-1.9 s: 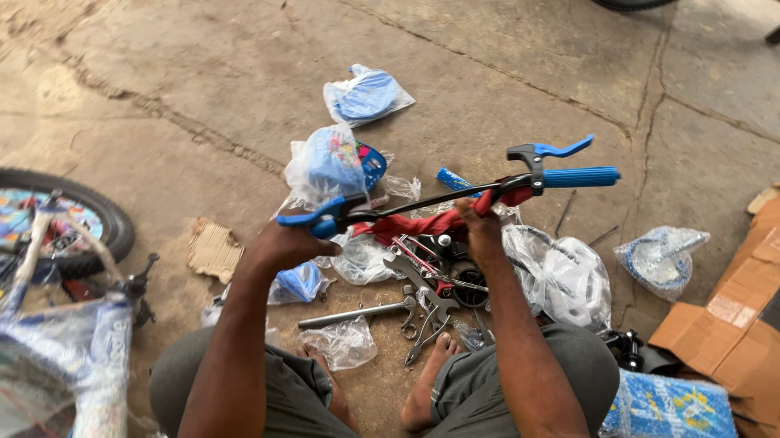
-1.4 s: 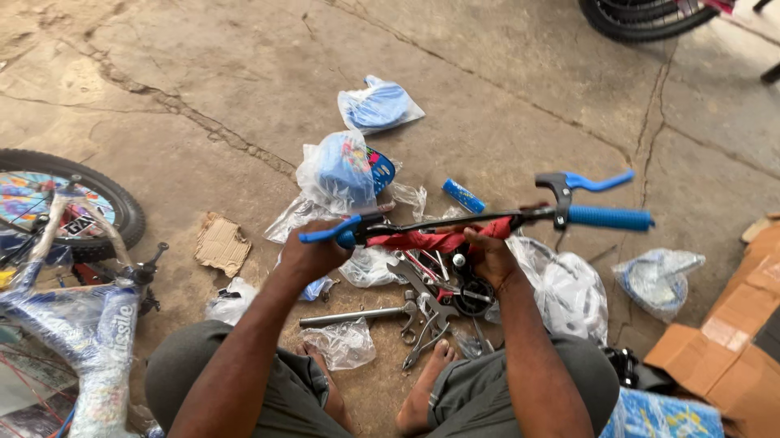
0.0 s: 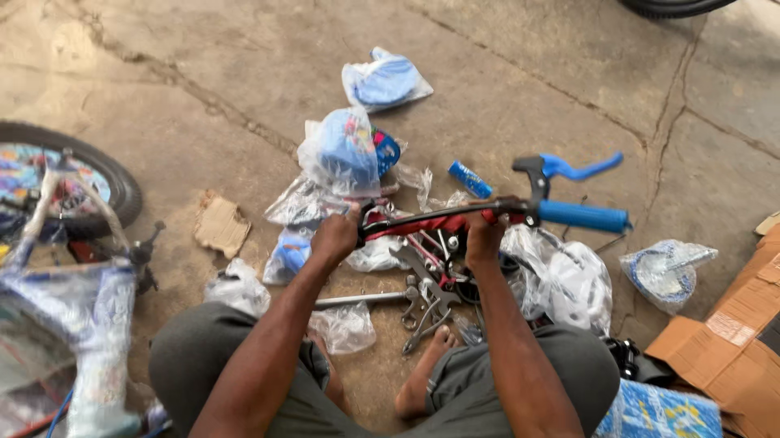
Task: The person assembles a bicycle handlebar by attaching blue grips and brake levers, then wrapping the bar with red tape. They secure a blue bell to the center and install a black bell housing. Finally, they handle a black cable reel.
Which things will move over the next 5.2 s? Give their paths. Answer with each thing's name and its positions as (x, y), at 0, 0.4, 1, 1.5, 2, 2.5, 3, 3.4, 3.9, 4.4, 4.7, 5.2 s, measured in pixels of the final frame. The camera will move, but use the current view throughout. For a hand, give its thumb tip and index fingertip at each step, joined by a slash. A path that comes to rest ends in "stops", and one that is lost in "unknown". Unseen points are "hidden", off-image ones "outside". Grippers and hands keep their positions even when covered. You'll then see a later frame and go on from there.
bicycle handlebar with blue grips and red wrap: (441, 218) (477, 203) (480, 213) (475, 210) (468, 216) (460, 214) (484, 193) (492, 200) (491, 201) (498, 210) (479, 208) (480, 205)
left hand: (358, 204)/(350, 231) (364, 206)/(359, 227) (357, 239)/(359, 230) (377, 215)/(358, 202) (383, 201)/(363, 194) (383, 203)/(359, 216) (288, 173)/(312, 172) (324, 167)/(335, 191) (333, 172)/(338, 192) (355, 180)/(352, 196) (379, 229)/(344, 216) (344, 191)/(324, 161)
right hand: (466, 207)/(473, 214) (508, 198)/(510, 197) (510, 197)/(514, 196) (503, 195)/(502, 196) (509, 188)/(490, 200) (505, 189)/(489, 205) (511, 191)/(488, 194) (522, 191)/(489, 196) (528, 191)/(498, 196) (523, 196)/(502, 206) (510, 191)/(497, 200) (513, 193)/(496, 203)

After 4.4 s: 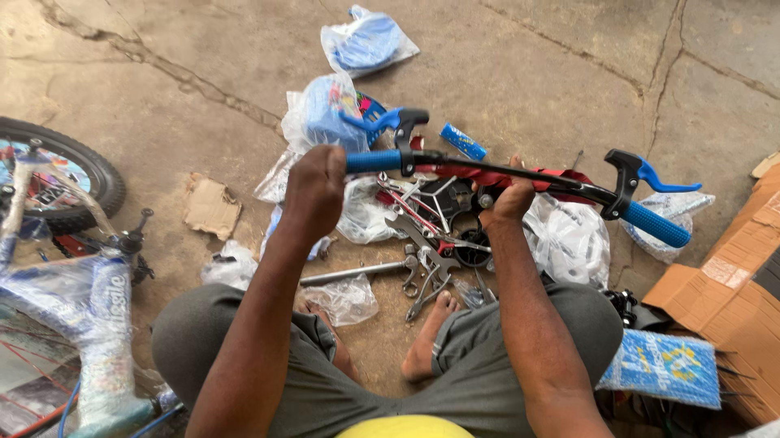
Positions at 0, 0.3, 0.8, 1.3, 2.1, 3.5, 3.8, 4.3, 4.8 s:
bicycle handlebar with blue grips and red wrap: (494, 172) (474, 171) (475, 168) (391, 176) (332, 191) (343, 201) (354, 217) (359, 219) (362, 220)
left hand: (343, 150)/(343, 168) (373, 199)/(336, 189) (333, 162)/(310, 133) (295, 136)/(322, 154) (250, 124)/(263, 130) (323, 149)/(317, 148) (358, 173)/(347, 166) (360, 186)/(347, 177) (366, 178)/(352, 179)
right hand: (518, 155)/(497, 167) (505, 151)/(493, 161) (508, 153)/(491, 165) (431, 173)/(420, 180) (406, 252)/(407, 244) (448, 194)/(450, 195) (438, 254)/(437, 250) (443, 260)/(443, 253) (442, 257)/(444, 259)

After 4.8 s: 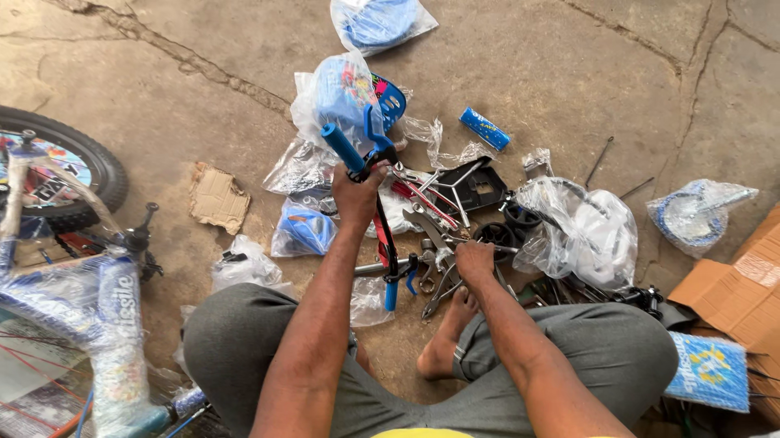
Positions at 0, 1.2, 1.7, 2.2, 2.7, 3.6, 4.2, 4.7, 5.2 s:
bicycle handlebar with blue grips and red wrap: (377, 213) (389, 216) stops
red Y-shaped hex wrench: (469, 243) (452, 168) (409, 179) (408, 176) (405, 179) (408, 171) (408, 177) (399, 183) (398, 180)
right hand: (457, 248)/(459, 249) (450, 166)/(452, 165) (403, 177)/(419, 170) (404, 177)/(418, 171) (393, 186)/(397, 174) (397, 180)/(404, 176) (399, 172)/(401, 175) (407, 187)/(411, 181) (409, 194)/(410, 180)

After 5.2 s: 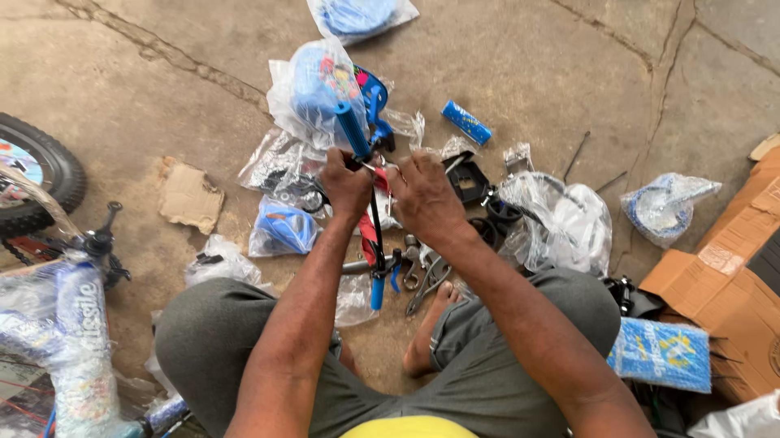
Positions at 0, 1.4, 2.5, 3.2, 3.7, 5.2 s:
bicycle handlebar with blue grips and red wrap: (372, 209) (365, 150) (386, 181) (360, 173) (367, 178) (373, 190)
red Y-shaped hex wrench: (383, 178) (379, 155) (406, 173) (401, 178) (397, 173) (398, 183)
left hand: (369, 158)/(351, 161) (358, 120)/(329, 124) (407, 136)/(392, 137) (361, 129)/(339, 138) (370, 140)/(347, 153) (386, 157)/(370, 163)
right hand: (393, 192)/(394, 177) (395, 174)/(381, 154) (399, 171)/(407, 161) (398, 185)/(393, 172) (383, 175)/(378, 159) (388, 185)/(383, 171)

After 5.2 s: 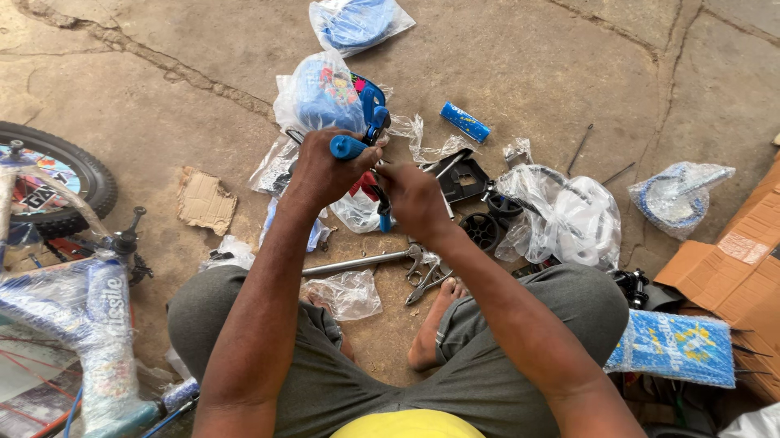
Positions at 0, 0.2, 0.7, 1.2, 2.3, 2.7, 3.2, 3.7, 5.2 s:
bicycle handlebar with blue grips and red wrap: (368, 185) (372, 184) (367, 177) (375, 182) (371, 181) (370, 177) (367, 180) (369, 178) (346, 182)
red Y-shaped hex wrench: (392, 178) (397, 179) (399, 175) (402, 188) (396, 183) (400, 172) (396, 183) (389, 178) (399, 208)
left hand: (378, 153)/(364, 159) (382, 155)/(368, 154) (365, 143)/(352, 156) (378, 153)/(368, 151) (374, 150)/(359, 154) (376, 146)/(351, 160) (364, 146)/(354, 147) (366, 142)/(357, 152) (384, 177)/(367, 170)
right hand: (383, 180)/(378, 167) (387, 181)/(382, 175) (417, 180)/(416, 160) (406, 171)/(401, 180) (404, 171)/(406, 193) (387, 205)/(404, 172) (414, 168)/(402, 174) (379, 191)/(385, 168) (380, 228)/(379, 205)

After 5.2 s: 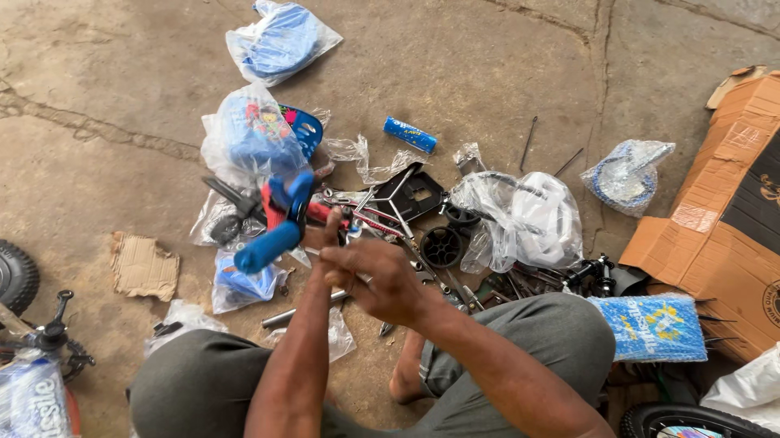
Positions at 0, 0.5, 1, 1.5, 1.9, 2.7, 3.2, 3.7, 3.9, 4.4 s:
bicycle handlebar with blue grips and red wrap: (299, 217) (309, 110) (95, 194) (143, 204) (111, 196) (117, 222) (118, 234) (156, 241) (147, 225) (142, 207)
red Y-shaped hex wrench: (347, 252) (433, 220) (361, 234) (406, 201) (399, 183) (358, 238) (346, 229) (371, 231) (345, 228) (343, 232)
left hand: (337, 205)/(319, 200) (319, 136)/(249, 109) (183, 145)/(203, 147) (311, 195)/(298, 156) (308, 162)/(303, 164) (314, 169)/(309, 170) (313, 172)/(305, 176) (319, 178)/(307, 177) (296, 164)/(290, 168) (302, 169)/(298, 173)
right hand: (331, 277)/(326, 253) (428, 238)/(416, 216) (354, 236)/(353, 211) (384, 187)/(382, 188) (382, 194)/(387, 167) (342, 245)/(342, 226) (339, 249)/(334, 234) (340, 237)/(338, 222) (353, 225)/(351, 210) (342, 258)/(359, 219)

